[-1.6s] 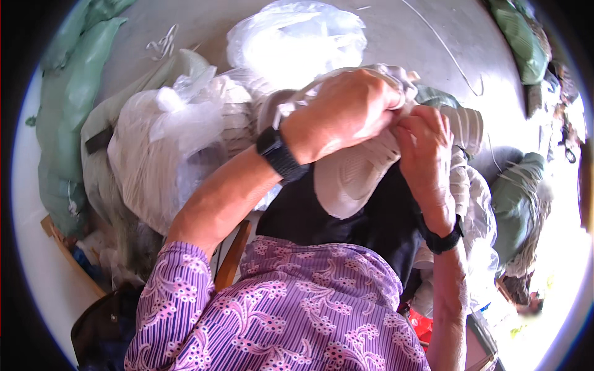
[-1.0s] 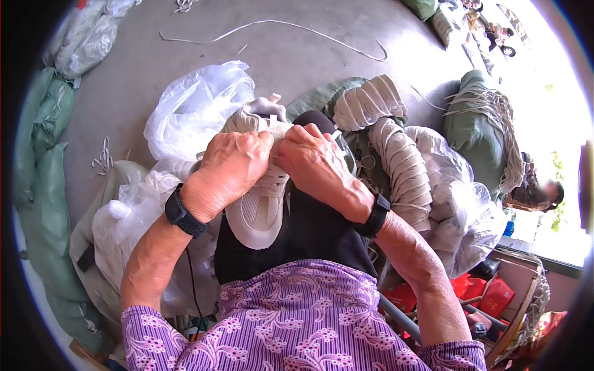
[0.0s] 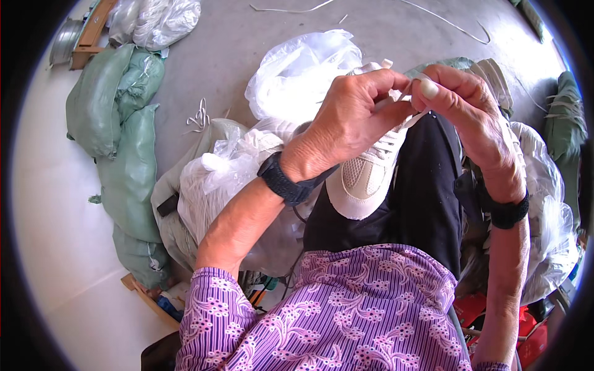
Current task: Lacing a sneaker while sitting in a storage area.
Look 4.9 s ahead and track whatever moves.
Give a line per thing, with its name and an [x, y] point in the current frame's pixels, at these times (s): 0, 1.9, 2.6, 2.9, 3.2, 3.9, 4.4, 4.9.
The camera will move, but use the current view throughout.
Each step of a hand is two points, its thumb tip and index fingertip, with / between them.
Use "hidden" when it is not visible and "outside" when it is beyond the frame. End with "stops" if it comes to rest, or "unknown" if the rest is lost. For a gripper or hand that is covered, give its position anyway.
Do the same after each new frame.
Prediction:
beige sneaker: [369, 160] [365, 144] [353, 157] [356, 148] [363, 146] [371, 149] stops
flat white shoelace: [388, 139] [353, 114] [367, 141] [365, 127] [367, 123] [380, 140] [380, 137] [378, 135]
left hand: [405, 103]/[407, 99] [200, 60]/[210, 61] [358, 96]/[372, 100] [322, 111]/[341, 106] [290, 114]/[295, 108] [371, 124]/[373, 116] [361, 122]/[365, 117] [369, 118]/[372, 115]
right hand: [424, 85]/[419, 105] [393, 108]/[397, 104] [380, 99]/[368, 67] [400, 116]/[395, 116] [414, 123]/[412, 122] [393, 125]/[391, 121] [398, 124]/[397, 122] [397, 122]/[396, 119]

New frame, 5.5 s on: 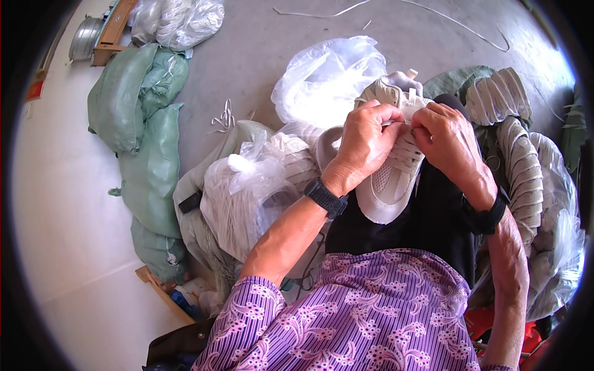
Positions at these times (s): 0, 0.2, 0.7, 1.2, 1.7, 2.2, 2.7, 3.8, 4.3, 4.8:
flat white shoelace: [405, 144] [403, 143] [401, 141] [402, 142] [397, 141] [396, 139] stops
left hand: [400, 125]/[398, 119] [395, 125]/[392, 119] [395, 121]/[390, 120] [398, 120]/[392, 118] [395, 121]/[390, 120] [392, 121]/[388, 120] [380, 92]/[377, 82] [384, 118]/[390, 111] [384, 112]/[383, 109] [387, 122]/[383, 121]
right hand: [420, 128]/[421, 126] [425, 128]/[426, 126] [418, 132]/[421, 130] [417, 129]/[420, 127] [418, 129]/[418, 126] [415, 128]/[415, 126] [449, 138]/[451, 134] [507, 153]/[507, 152] [440, 140]/[443, 136] [438, 141]/[441, 136]

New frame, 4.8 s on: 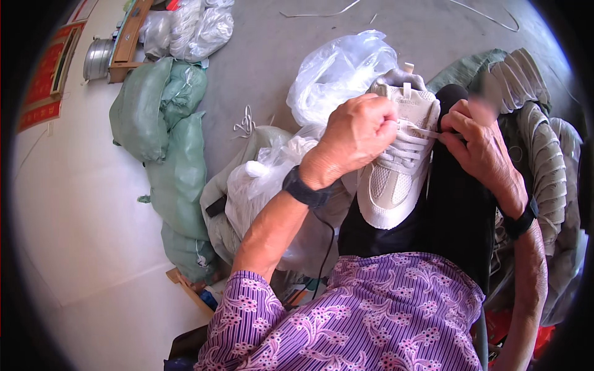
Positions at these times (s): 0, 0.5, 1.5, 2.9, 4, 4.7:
beige sneaker: [397, 150] [399, 151] [397, 149] [380, 145] [380, 141] [397, 147]
flat white shoelace: [407, 134] [406, 132] [404, 131] [391, 130] [387, 130] [402, 128]
left hand: [392, 121]/[387, 120] [392, 113]/[395, 103] [378, 103]/[371, 100] unknown
right hand: [448, 136]/[451, 130] [469, 145]/[469, 138] [461, 157]/[465, 158] [563, 188]/[559, 184] [447, 126]/[456, 126] [458, 132]/[457, 126]

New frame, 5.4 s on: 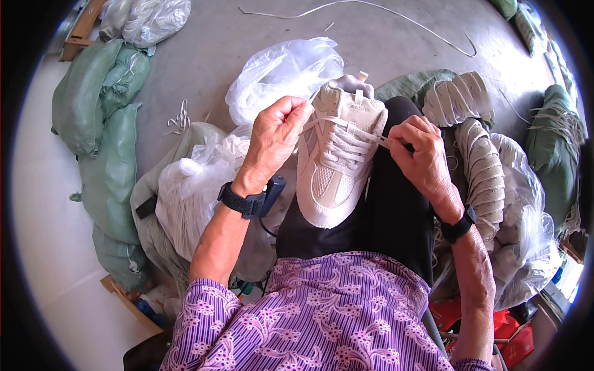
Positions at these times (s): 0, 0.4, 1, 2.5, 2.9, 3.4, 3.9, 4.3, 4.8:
beige sneaker: [339, 153] [340, 151] [327, 147] [332, 147] [330, 146] [326, 155] [336, 148] stops
flat white shoelace: [346, 134] [347, 133] [326, 138] [332, 137] [332, 137] [325, 144] [346, 127] [338, 131] [340, 126]
left hand: [307, 107]/[312, 112] [314, 110]/[315, 115] [293, 106]/[295, 112] [307, 102]/[301, 112] [304, 104]/[298, 116] [304, 108]/[303, 121] [298, 127]/[301, 130] [247, 106]/[269, 101] [245, 86]/[256, 70]
right hand: [394, 141]/[397, 139] [388, 141]/[392, 141] [361, 140]/[367, 138] [365, 139]/[371, 142] [361, 129]/[369, 125] [317, 116]/[311, 112] [403, 116]/[405, 114] [368, 113]/[363, 100] [372, 107]/[367, 100]

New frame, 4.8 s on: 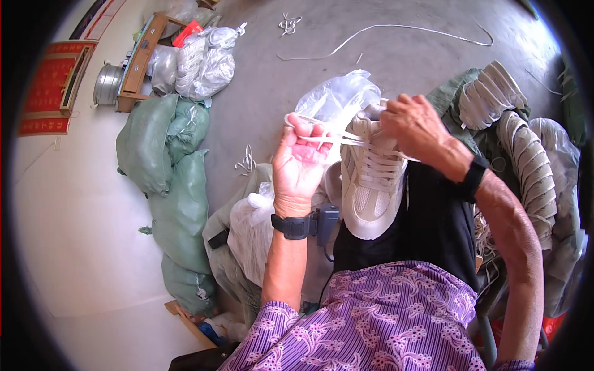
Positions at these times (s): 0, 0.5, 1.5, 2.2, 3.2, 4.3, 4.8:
flat white shoelace: [371, 150] [395, 145] [382, 152] [386, 153] [376, 168] [373, 161] [367, 164]
left hand: [288, 131]/[294, 118] [334, 136]/[344, 134] [366, 142]/[373, 132] [368, 151]/[365, 148] [356, 146]/[363, 156] [361, 150]/[365, 160] [346, 161]/[351, 173]
right hand: [400, 128]/[394, 122] [522, 130]/[524, 129] [412, 143]/[412, 139] [401, 142]/[400, 138] [376, 158]/[377, 154] [350, 226]/[352, 223] [356, 189]/[359, 195]

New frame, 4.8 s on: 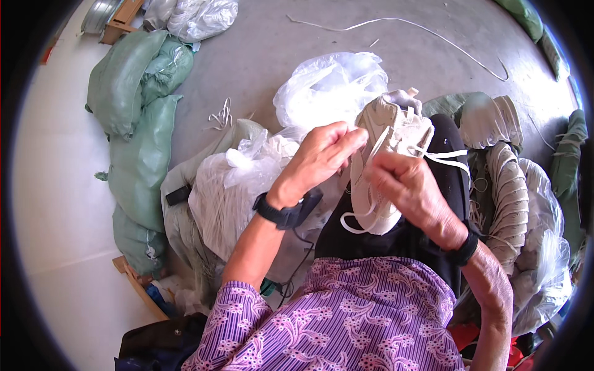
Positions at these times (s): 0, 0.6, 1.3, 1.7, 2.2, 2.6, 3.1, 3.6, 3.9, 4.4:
beige sneaker: [392, 153] [394, 153] [389, 160] [390, 160] [389, 162] [384, 165] [387, 165] [388, 160] stops
flat white shoelace: [390, 148] [391, 153] [392, 155] [395, 155] [396, 157] [388, 159] [388, 161] [395, 140] [389, 138] [396, 136]
left hand: [369, 138]/[366, 152] [365, 124]/[366, 129] [376, 131]/[372, 130] [380, 132]/[375, 132] [390, 127]/[382, 132] [378, 128]/[376, 137] [372, 130]/[372, 137] [333, 89]/[345, 87] [298, 83]/[309, 74] [354, 118]/[347, 101]
right hand: [372, 172]/[372, 178] [355, 197]/[368, 197] [410, 188]/[413, 183] [421, 182]/[424, 178] [427, 139]/[427, 134] [399, 129]/[391, 123] [391, 129]/[383, 124] [462, 132]/[462, 126] [418, 125]/[415, 116] [466, 133]/[468, 131]

